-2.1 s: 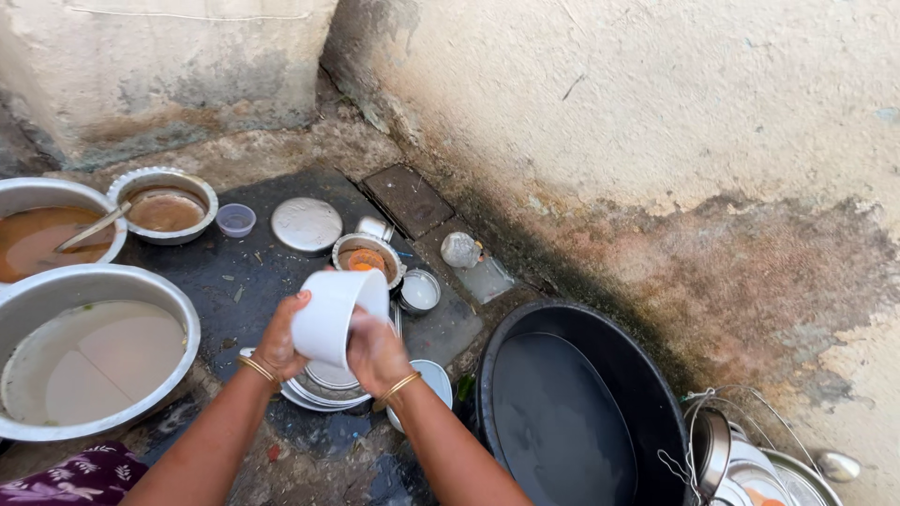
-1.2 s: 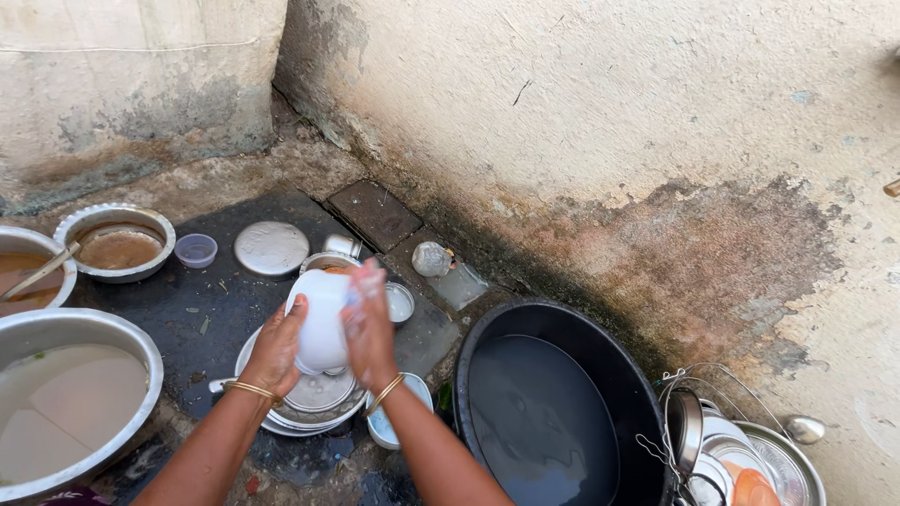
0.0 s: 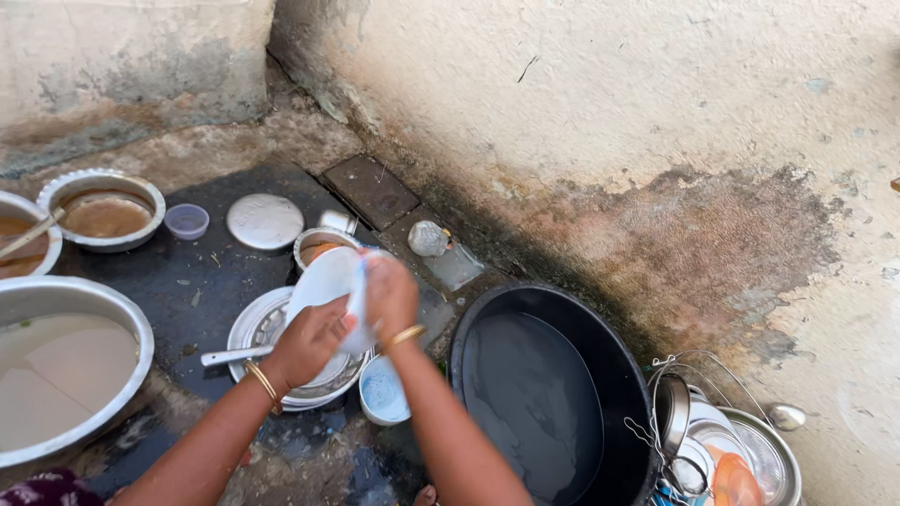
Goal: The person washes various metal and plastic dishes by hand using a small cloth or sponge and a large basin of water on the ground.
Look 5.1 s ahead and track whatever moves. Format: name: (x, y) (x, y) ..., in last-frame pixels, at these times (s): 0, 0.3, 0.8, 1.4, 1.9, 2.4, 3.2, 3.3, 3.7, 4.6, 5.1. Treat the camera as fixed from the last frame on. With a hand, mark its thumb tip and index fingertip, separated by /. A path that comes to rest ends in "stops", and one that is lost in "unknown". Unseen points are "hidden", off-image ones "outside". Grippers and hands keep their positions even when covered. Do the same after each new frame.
white plastic bowl: (329, 292) (318, 286) (304, 279) (200, 330) stops
pink and blue scrubber: (368, 259) (344, 290) (357, 332) (401, 356) (354, 318) (358, 337) (373, 315) (357, 331) (341, 360) (409, 398) (397, 396)
steel serving ladle: (246, 354) (246, 354) (246, 354) (280, 345) (314, 365) (253, 355) (366, 364) (341, 358) (331, 375) (218, 380) (218, 380)
steel plate with patterned rim: (302, 351) (302, 351) (302, 351) (302, 351) (302, 351) (302, 351) (302, 351) (302, 351) (302, 351) (323, 360) (285, 343)
left hand: (352, 314)/(358, 292) (309, 288)/(339, 285) (336, 317)/(332, 292) (293, 369)/(308, 345) (334, 364)/(349, 364) (303, 356)/(294, 356) (357, 309)/(353, 307) (338, 305)/(335, 302) (319, 309)/(322, 306) (278, 384)/(253, 370) (256, 332)/(244, 340)
right hand: (361, 271)/(355, 267) (336, 315)/(338, 291) (374, 313)/(357, 315) (413, 336)/(400, 341) (357, 325)/(356, 313) (356, 341)/(358, 330) (366, 322)/(364, 330) (349, 339)/(349, 350) (334, 353)/(329, 368) (369, 405)/(409, 392) (369, 416)/(387, 405)

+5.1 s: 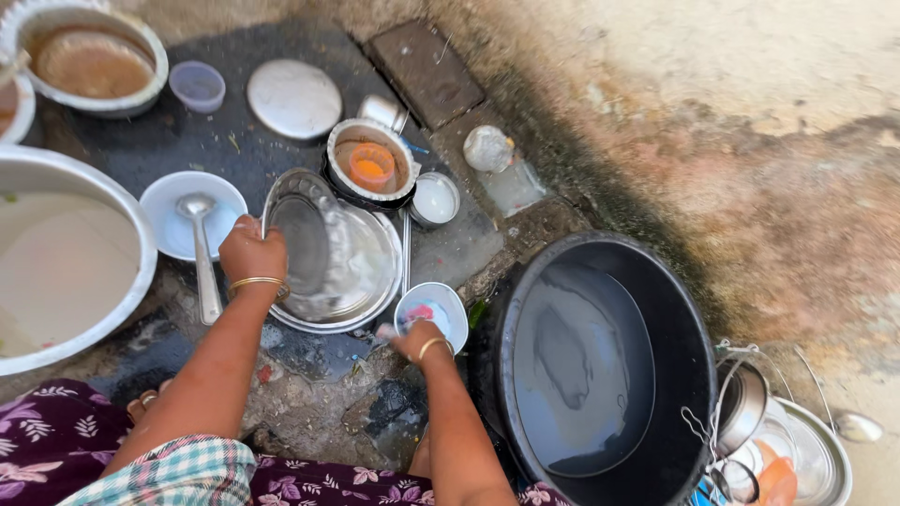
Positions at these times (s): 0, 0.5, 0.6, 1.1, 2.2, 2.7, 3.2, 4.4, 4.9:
pink and blue scrubber: (419, 316) (433, 224) (359, 222) (421, 254) (388, 245) (314, 288) (457, 186) (430, 204) (423, 240)
steel plate with patterned rim: (307, 245) (328, 201) (341, 199) (376, 315) (320, 259) (284, 229) (346, 249) (354, 253) (326, 271)
left hand: (275, 229)/(260, 235) (261, 165)/(266, 171) (264, 165)/(274, 174) (336, 366)/(345, 278) (272, 277)/(244, 212) (229, 230)/(187, 156) (291, 242)/(297, 236) (316, 300)/(327, 298) (307, 298)/(316, 272)
right hand: (388, 332)/(408, 322) (428, 244)/(429, 225) (400, 238)/(395, 214) (395, 209)/(380, 209) (371, 243)/(373, 230) (282, 278)/(298, 224) (435, 181)/(432, 162) (427, 179)/(402, 183) (376, 204)/(376, 205)

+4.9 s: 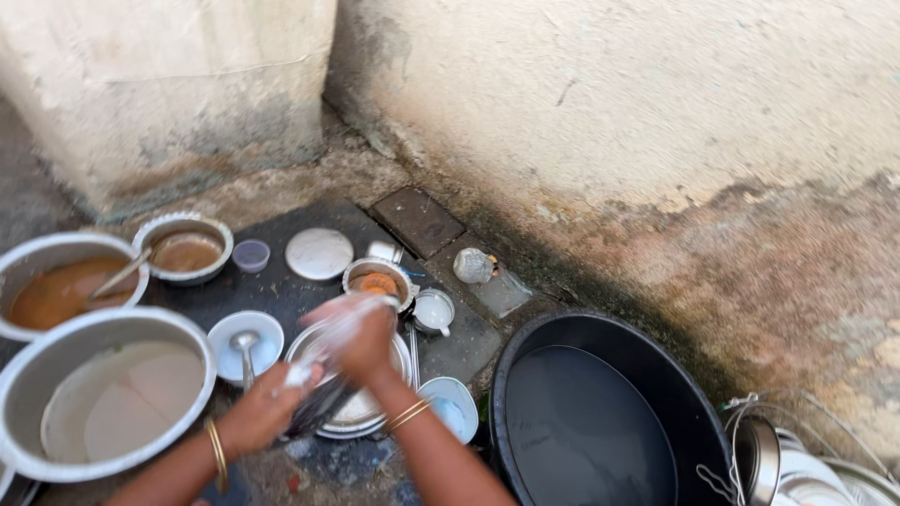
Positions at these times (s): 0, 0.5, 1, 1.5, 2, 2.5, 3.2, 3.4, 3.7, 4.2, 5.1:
pink and blue scrubber: (403, 326) (409, 353) (413, 376) (425, 402) (394, 367) (350, 319) (400, 291) (301, 359) (308, 354) (359, 306) (375, 294)
steel plate with patterned rim: (330, 368) (349, 273) (121, 380) (118, 396) stops
plain steel plate with raised rim: (360, 385) (360, 385) (360, 385) (360, 385) (333, 357) (346, 292) (351, 365) (331, 406) (327, 415) (331, 387) (311, 294)
left hand: (308, 379)/(317, 361) (331, 355)/(338, 330) (225, 361)/(216, 333) (289, 388)/(270, 366) (297, 364)/(279, 363) (299, 292)/(304, 282) (316, 382)/(321, 353) (301, 403)/(311, 372) (292, 400)/(302, 365) (298, 374)/(308, 347) (245, 282)/(242, 278)
right hand: (352, 294)/(354, 296) (348, 316)/(328, 313) (401, 363)/(401, 361) (428, 410)/(429, 405) (424, 421)/(421, 417) (325, 351)/(332, 329) (378, 301)/(382, 301) (340, 321)/(347, 306) (362, 304)/(364, 307) (347, 322)/(346, 308) (373, 293)/(369, 292)

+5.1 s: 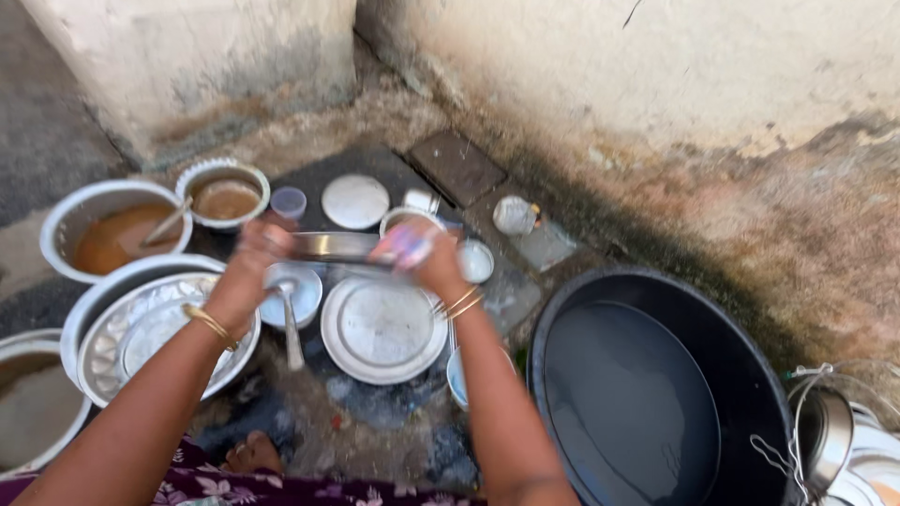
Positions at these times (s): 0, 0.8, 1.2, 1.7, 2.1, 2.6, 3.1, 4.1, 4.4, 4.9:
pink and blue scrubber: (399, 247) (341, 300) (329, 308) (343, 316) (369, 313) (451, 312) (471, 371) (395, 297) (407, 252) (402, 265)
plain steel plate with raised rim: (335, 249) (349, 271) (336, 267) (354, 335) (356, 239) (123, 343) (154, 357) stops
flat aluminium plate: (384, 325) (384, 325) (384, 325) (384, 325) (384, 325) (384, 325) (384, 325) (380, 331) (380, 357) (372, 379)
left hand: (263, 235)/(261, 233) (299, 271)/(322, 274) (293, 291)/(306, 286) (322, 348)/(351, 325) (353, 307)/(350, 292) (247, 325)/(241, 294) (334, 367)/(322, 379) (322, 339)/(331, 302) (334, 390)/(345, 324) (330, 400)/(342, 357)
right hand: (397, 247)/(393, 245) (338, 288)/(367, 248) (346, 302)/(352, 273) (350, 301)/(359, 291) (375, 285)/(353, 292) (439, 317)/(445, 314) (431, 384)/(463, 372) (414, 268)/(412, 259) (407, 252)/(405, 250) (397, 268)/(392, 268)

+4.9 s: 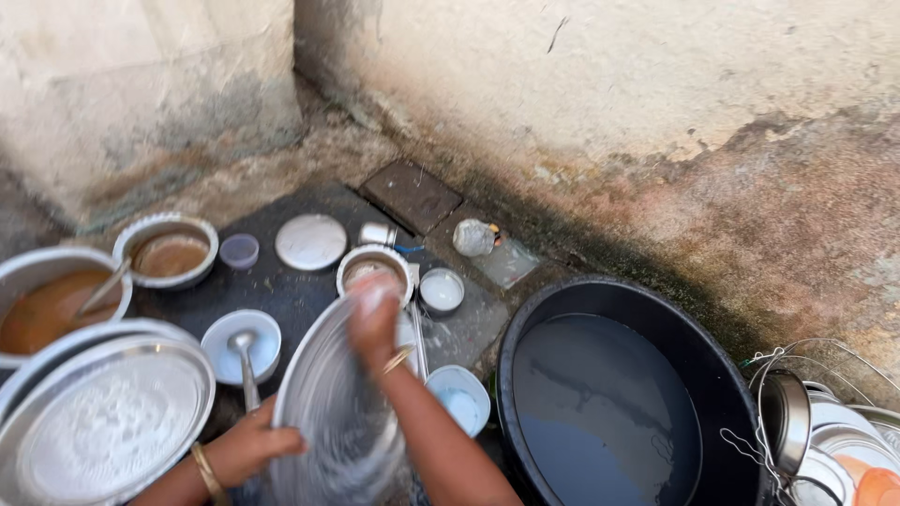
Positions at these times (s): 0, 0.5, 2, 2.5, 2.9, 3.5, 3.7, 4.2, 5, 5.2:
pink and blue scrubber: (366, 288) (304, 350) hidden hidden hidden (365, 301) (397, 320) (422, 347) (415, 454) (414, 477)
flat aluminium plate: (342, 408) (284, 314) (335, 378) (341, 344) (347, 345) (351, 359) (321, 326) (373, 307) (360, 256) (371, 262)
small tub of blue dish soap: (456, 401) (456, 401) (456, 401) (456, 401) (456, 401) (456, 401) (456, 401) (456, 401) (420, 476) (412, 482)
left hand: (298, 435)/(309, 388) (247, 354)/(244, 326) (265, 394)/(295, 373) (288, 393)/(290, 367) (289, 376)/(298, 363) (280, 371)/(295, 353) (250, 338)/(278, 335) (306, 356)/(316, 331) (324, 243)/(326, 232) (334, 253)/(339, 238)
right hand: (361, 292)/(356, 292) (298, 342)/(315, 302) (330, 295)/(326, 293) (291, 333)/(290, 315) (286, 334)/(289, 324) (371, 275)/(375, 246) (390, 293)/(383, 283) (407, 300)/(398, 312) (387, 454)/(385, 456) (505, 334)/(495, 330)

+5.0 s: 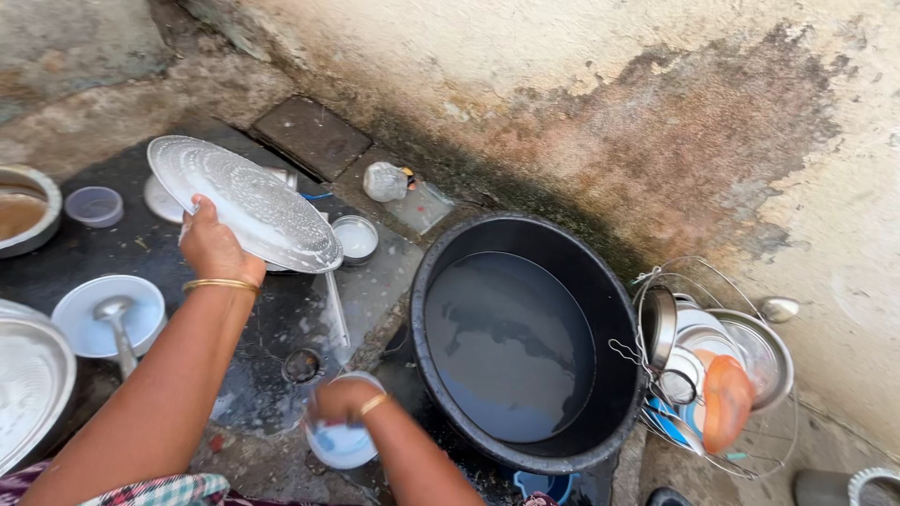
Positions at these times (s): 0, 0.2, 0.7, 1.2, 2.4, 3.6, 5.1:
pink and blue scrubber: (337, 401) (339, 423) stops
flat aluminium plate: (245, 204) (260, 210) (298, 244) (290, 240) (289, 236) (289, 236) (699, 353)
left hand: (201, 193)/(204, 182) (217, 204)/(222, 188) (251, 229)/(260, 225) (252, 229)/(259, 218) (304, 294)/(333, 279) (300, 306)/(323, 289) (209, 315)/(206, 286)
right hand: (311, 409)/(309, 412) (419, 277)/(409, 274) (404, 267)/(390, 257) (507, 319)/(495, 316) (485, 300)/(487, 291) (412, 276)/(401, 269) (700, 326)/(692, 310)

